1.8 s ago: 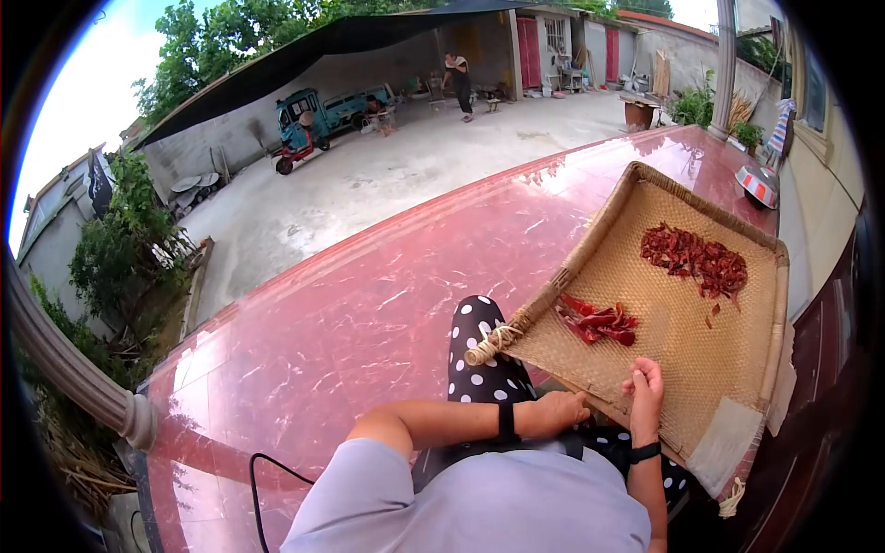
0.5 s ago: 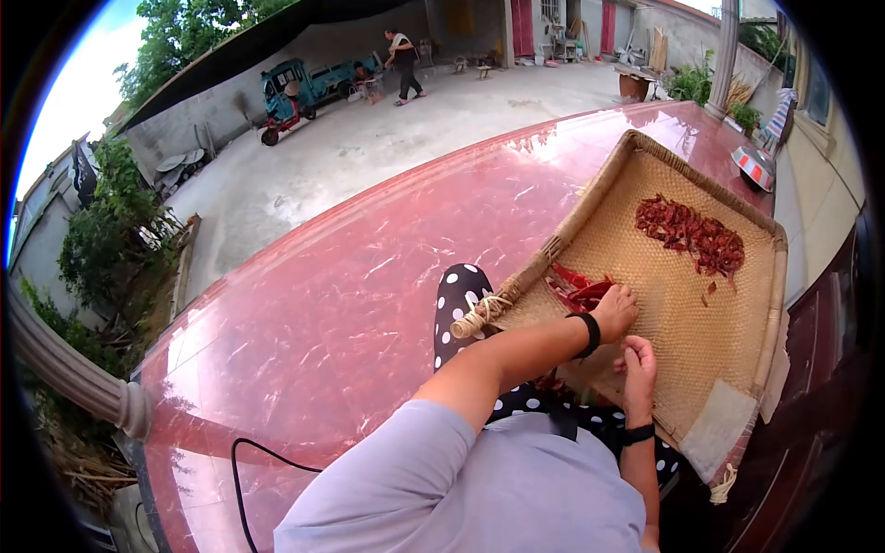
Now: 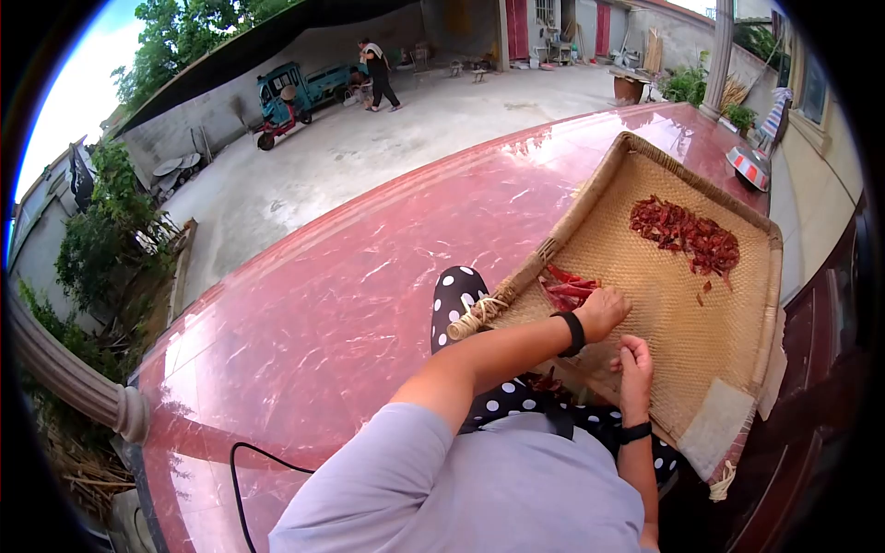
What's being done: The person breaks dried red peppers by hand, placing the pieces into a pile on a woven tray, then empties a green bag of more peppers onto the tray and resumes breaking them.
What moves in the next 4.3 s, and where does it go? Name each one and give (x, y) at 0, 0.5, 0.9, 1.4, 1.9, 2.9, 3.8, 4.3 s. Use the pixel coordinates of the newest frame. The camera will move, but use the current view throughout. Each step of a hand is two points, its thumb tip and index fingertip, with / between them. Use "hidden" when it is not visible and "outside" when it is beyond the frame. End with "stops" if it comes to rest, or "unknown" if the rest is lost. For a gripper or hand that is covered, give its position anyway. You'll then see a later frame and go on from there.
dried red pepper: hidden (623, 326) (615, 334) (597, 381) hidden hidden hidden hidden
dried red pepper: hidden (606, 353) (592, 332) (594, 323) (610, 353) hidden hidden hidden
dark red dried pepper: hidden hidden hidden hidden hidden (601, 300) (591, 383) hidden
left hand: (612, 318)/(620, 310) (622, 338)/(628, 326) (599, 310)/(598, 288) (595, 297)/(589, 291) (611, 331)/(606, 325) (578, 300)/(582, 290) (597, 314)/(595, 310) (619, 327)/(621, 325)
right hand: (623, 349)/(621, 340) (624, 345)/(620, 335) (629, 349)/(626, 342) (587, 382)/(593, 379) (619, 351)/(618, 343) (609, 358)/(610, 344) (581, 389)/(583, 377) (629, 349)/(635, 338)

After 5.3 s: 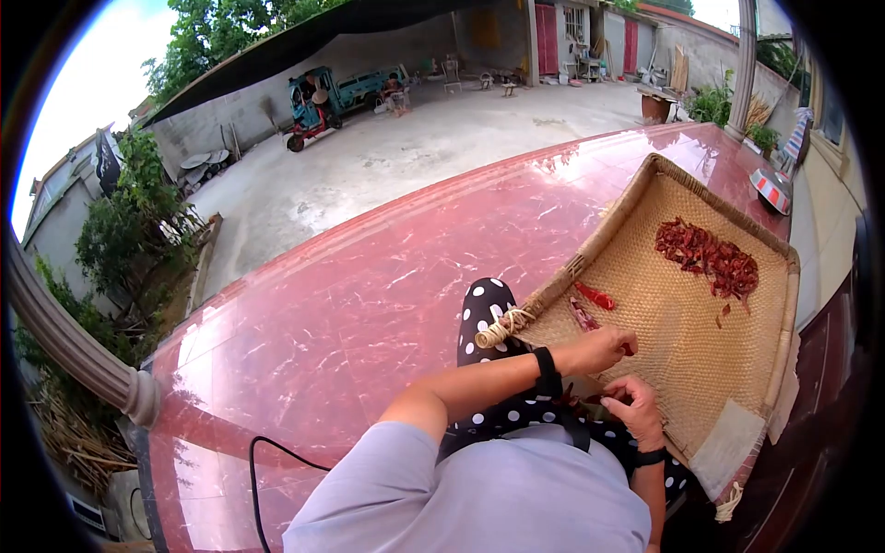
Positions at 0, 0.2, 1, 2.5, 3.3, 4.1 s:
bright red dried pepper: (595, 294) (595, 294) (609, 302) (612, 357) (603, 398) hidden
pale mottled dried pepper: (584, 315) (584, 315) (597, 332) (607, 397) hidden hidden
left hand: (622, 353)/(630, 349) (620, 355)/(628, 350) (593, 319)/(606, 312) (598, 356)/(604, 350) (591, 391)/(596, 387) (542, 391)/(552, 395)
right hand: (606, 400)/(609, 393) (634, 377)/(633, 368) (607, 403)/(609, 396) (618, 393)/(616, 386) (643, 375)/(631, 374) (639, 375)/(630, 373)

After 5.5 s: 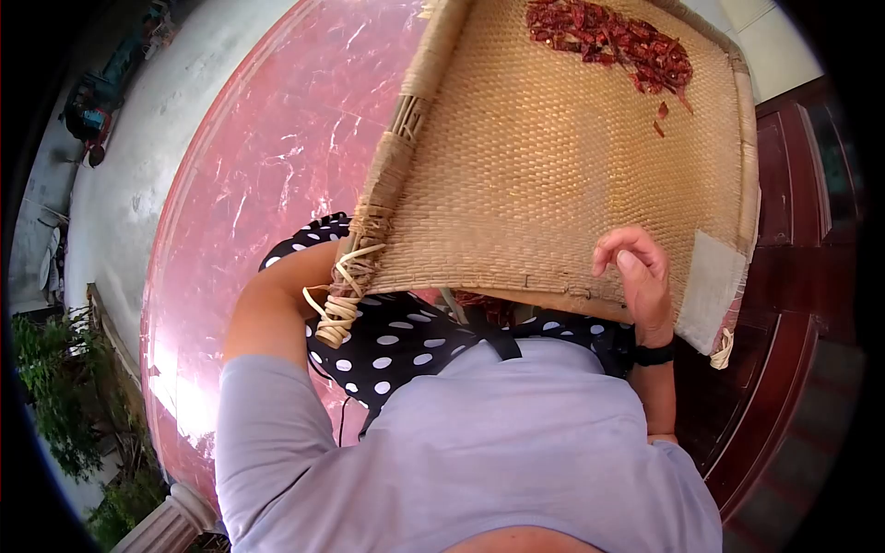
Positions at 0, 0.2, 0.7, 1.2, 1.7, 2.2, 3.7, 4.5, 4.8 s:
green translucent tote bag: (463, 304) (469, 308) (440, 301) (273, 138) (118, 156) (134, 383) (668, 189) (723, 149) (709, 136)
heap of whole dried red peppers: hidden hidden hidden (302, 104) (194, 211) hidden hidden (641, 193) (634, 247)
left hand: (412, 257)/(422, 242) (406, 244)/(416, 223) (386, 200)/(390, 161) (260, 118)/(260, 106) unknown
right hand: (621, 253)/(603, 248) (595, 255)/(584, 247) (595, 255)/(586, 249) (569, 267)/(559, 263) (553, 323)/(540, 250) (459, 155)/(486, 81) (590, 219)/(561, 200) (668, 192)/(638, 183) (693, 196)/(665, 177)

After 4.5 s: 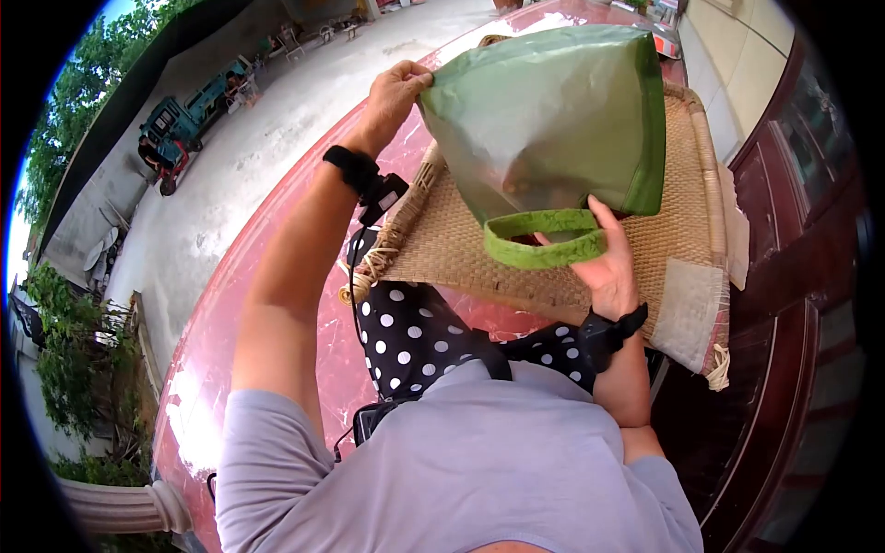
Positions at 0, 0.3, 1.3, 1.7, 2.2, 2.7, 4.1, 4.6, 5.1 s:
green translucent tote bag: (546, 124) (544, 123) (599, 77) (502, 84) (403, 116) (352, 143) (478, 322) (491, 322) (490, 321)
heap of whole dried red peppers: (539, 184) (536, 213) (518, 207) stops
left hand: (433, 75)/(434, 81) (425, 47)/(428, 51) outside (286, 5)/outside (406, 234)/(353, 170) (284, 177)/(264, 150) (460, 319)/(443, 317) (490, 336)/(498, 316) (480, 359)/(485, 359)
right hand: (589, 197)/(564, 196) (607, 193)/(587, 188) (629, 164)/(610, 162) (579, 151)/(558, 142) (419, 171)/(406, 165) (385, 238)/(376, 204) (501, 348)/(508, 343) (529, 342)/(532, 341) (534, 344)/(536, 342)

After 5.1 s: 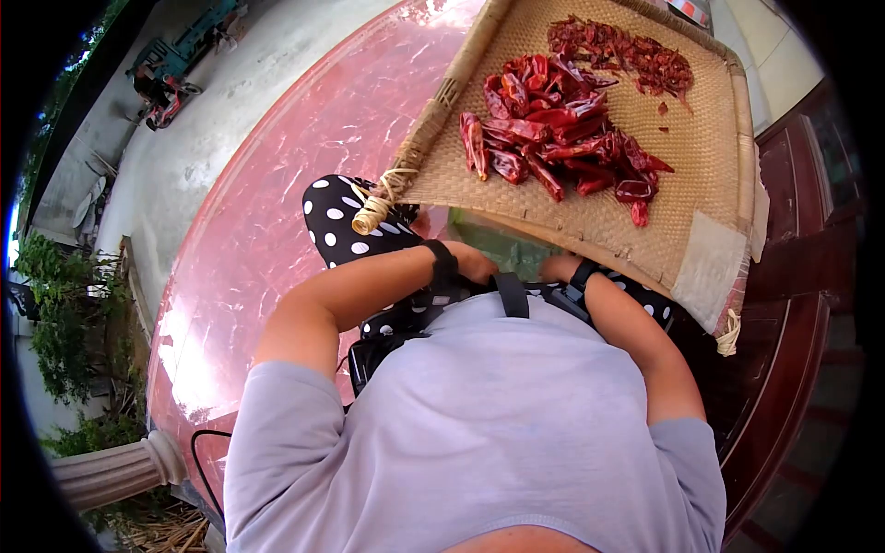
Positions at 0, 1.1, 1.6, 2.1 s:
green translucent tote bag: (501, 249) (508, 247) (507, 244) (531, 251)
left hand: (489, 289)/(493, 290) (512, 282)/(513, 287) (524, 273)/(520, 277) (540, 268)/(543, 253)
right hand: (544, 278)/(546, 276) (624, 205)/(626, 175) (640, 199)/(638, 169) (632, 202)/(628, 177)

